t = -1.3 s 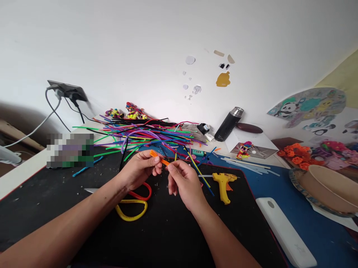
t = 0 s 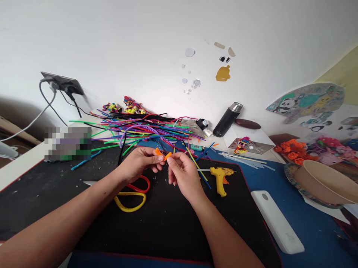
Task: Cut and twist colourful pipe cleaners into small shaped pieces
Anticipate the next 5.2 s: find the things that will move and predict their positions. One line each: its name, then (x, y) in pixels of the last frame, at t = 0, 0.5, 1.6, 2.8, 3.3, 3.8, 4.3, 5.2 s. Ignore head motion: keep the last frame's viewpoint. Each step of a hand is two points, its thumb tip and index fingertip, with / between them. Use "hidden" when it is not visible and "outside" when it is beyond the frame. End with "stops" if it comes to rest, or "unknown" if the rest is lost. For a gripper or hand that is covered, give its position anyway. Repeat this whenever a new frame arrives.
short folded orange pipe cleaner: (163, 156) (162, 159) (166, 160) (165, 163) (167, 161) (168, 161) (167, 160) (169, 158)
left hand: (167, 158)/(163, 161) (168, 165)/(165, 169) (166, 160)/(165, 161) (169, 160)/(164, 165) (170, 159)/(170, 160) (168, 157)/(170, 156) (169, 158)/(169, 158) (170, 160)/(174, 155)

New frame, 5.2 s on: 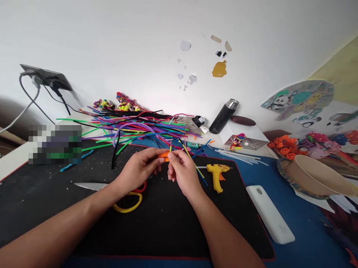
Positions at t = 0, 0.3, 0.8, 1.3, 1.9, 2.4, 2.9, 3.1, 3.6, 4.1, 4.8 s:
left hand: (166, 159)/(170, 154) (168, 164)/(170, 155) (165, 160)/(169, 153) (165, 161)/(169, 157) (165, 161)/(170, 158) (165, 160)/(170, 158) (166, 159)/(169, 148) (163, 160)/(168, 149) (163, 161)/(169, 156) (163, 161)/(163, 162) (165, 162)/(162, 164)
right hand: (169, 152)/(168, 158) (167, 154)/(168, 160) (169, 152)/(168, 159) (167, 155)/(168, 162) (165, 159)/(165, 165) (165, 158)/(166, 165) (165, 154)/(164, 160) (163, 156)/(164, 162) (164, 156)/(168, 163) (165, 156)/(168, 163) (164, 154)/(167, 167)

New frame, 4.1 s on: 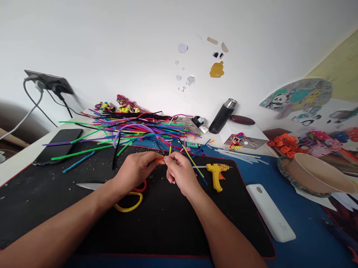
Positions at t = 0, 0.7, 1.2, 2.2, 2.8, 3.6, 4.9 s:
left hand: (162, 160)/(162, 161) (164, 162)/(161, 164) (160, 160)/(159, 167) (163, 159)/(154, 171) (164, 162)/(160, 168) (165, 163)/(158, 170) (162, 159)/(157, 170)

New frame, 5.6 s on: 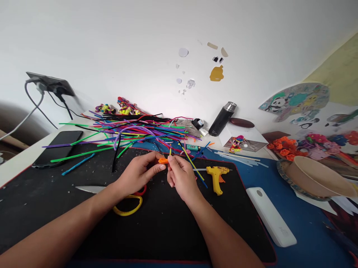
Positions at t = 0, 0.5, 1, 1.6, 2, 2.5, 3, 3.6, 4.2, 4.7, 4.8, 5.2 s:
left hand: (165, 164)/(163, 167) (163, 163)/(163, 164) (165, 164)/(162, 169) (164, 161)/(159, 166) (166, 163)/(161, 169) (165, 159)/(160, 170) (165, 159)/(159, 168) (163, 153)/(159, 168) (164, 158)/(158, 170) (165, 162)/(161, 168) (165, 163)/(160, 170) (164, 160)/(158, 170)

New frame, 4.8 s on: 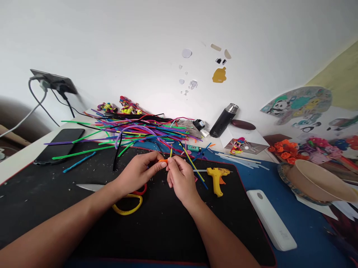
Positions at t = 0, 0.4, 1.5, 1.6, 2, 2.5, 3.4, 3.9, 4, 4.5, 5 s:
short folded orange pipe cleaner: (164, 161) (165, 162) (156, 168) (149, 172) (158, 163) (162, 160) (164, 162) (162, 161) (159, 152) (150, 154) (148, 157)
left hand: (166, 163)/(161, 170) (165, 160)/(158, 170) (163, 159)/(159, 165) (161, 156)/(158, 161) (155, 149)/(147, 158) (160, 154)/(158, 162) (162, 159)/(158, 169) (162, 161)/(161, 164) (158, 154)/(156, 157) (149, 155)/(144, 158) (149, 151)/(141, 154)
right hand: (169, 157)/(169, 171) (168, 156)/(168, 171) (157, 165)/(157, 177) (154, 168)/(154, 180) (163, 158)/(163, 172) (167, 156)/(166, 169) (168, 156)/(168, 171) (166, 158)/(165, 173) (168, 156)/(166, 171) (173, 153)/(169, 169) (169, 156)/(166, 171)

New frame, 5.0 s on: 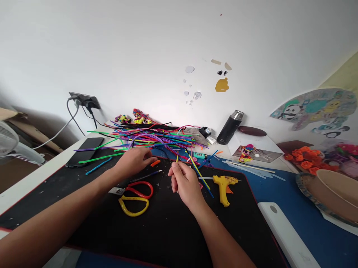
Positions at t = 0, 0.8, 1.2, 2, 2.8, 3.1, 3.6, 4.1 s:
long orange pipe cleaner: hidden hidden hidden hidden hidden (188, 128) (195, 57) (194, 174)
left hand: (156, 157)/(149, 160) (172, 134)/(177, 135) unknown
right hand: (172, 161)/(170, 176) (160, 175)/(161, 187) (157, 177)/(163, 189) (152, 182)/(158, 188) (149, 186)/(156, 188) (149, 187)/(155, 188) (154, 181)/(157, 187) (171, 174)/(169, 174)

